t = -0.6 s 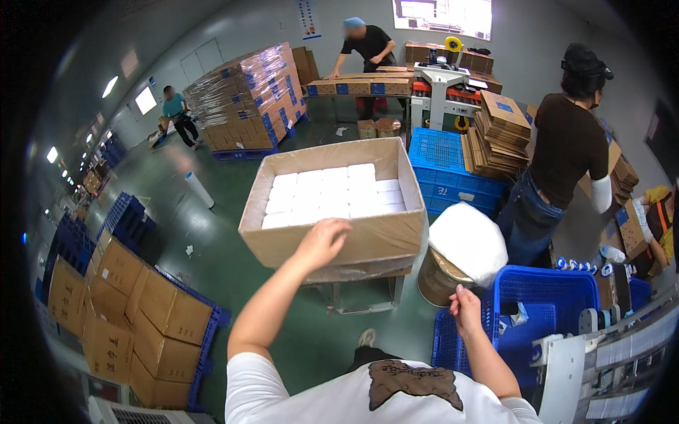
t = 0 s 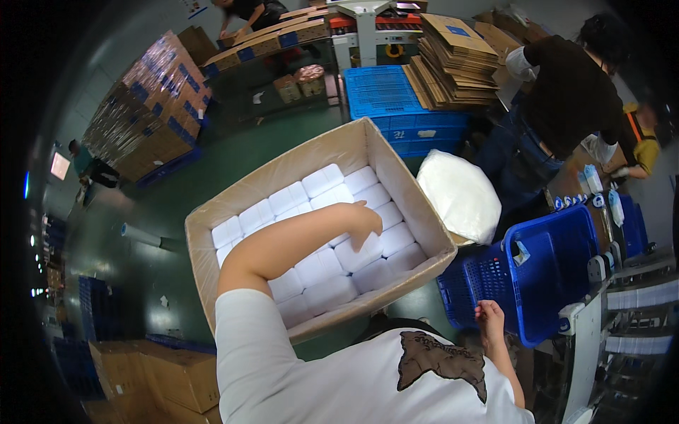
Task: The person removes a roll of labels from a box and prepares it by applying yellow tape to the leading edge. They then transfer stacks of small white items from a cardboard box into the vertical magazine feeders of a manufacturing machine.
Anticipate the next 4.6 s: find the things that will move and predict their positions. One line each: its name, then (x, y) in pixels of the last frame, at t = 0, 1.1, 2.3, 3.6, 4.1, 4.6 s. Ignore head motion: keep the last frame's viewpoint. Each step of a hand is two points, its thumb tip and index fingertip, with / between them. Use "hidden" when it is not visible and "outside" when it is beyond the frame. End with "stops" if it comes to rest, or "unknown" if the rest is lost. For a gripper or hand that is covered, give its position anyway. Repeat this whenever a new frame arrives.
stack of white plastic lids: (359, 251) (472, 252) (549, 296) (632, 349) hidden hidden
stack of white plastic lids: hidden (343, 225) (363, 246) (584, 370) (582, 334) (578, 320)
left hand: (354, 250)/(374, 238) (359, 215)/(351, 208) (362, 269)/(364, 228) (576, 375)/(597, 348) (585, 331)/(586, 317) (584, 316)/(581, 306)
right hand: (484, 301)/(480, 303) (469, 287)/(494, 209) (545, 304)/(569, 279) (615, 347)/(639, 346) unknown

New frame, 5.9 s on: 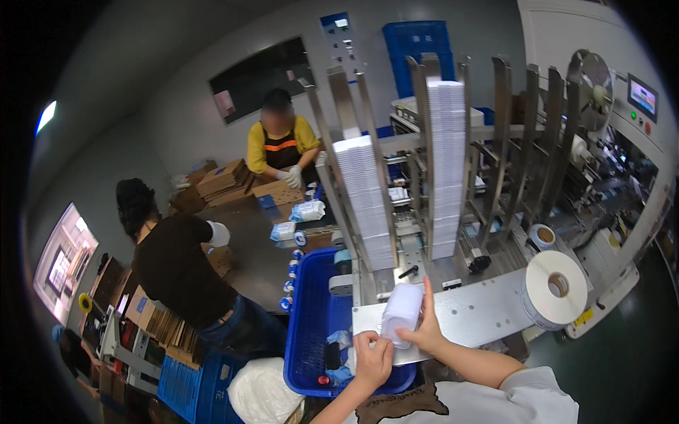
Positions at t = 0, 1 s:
stack of white plastic lids: (403, 314) (355, 123)
left hand: (391, 345)/(389, 343) (327, 381)/(329, 379)
right hand: (399, 327)/(424, 279) (361, 153)/(312, 109)

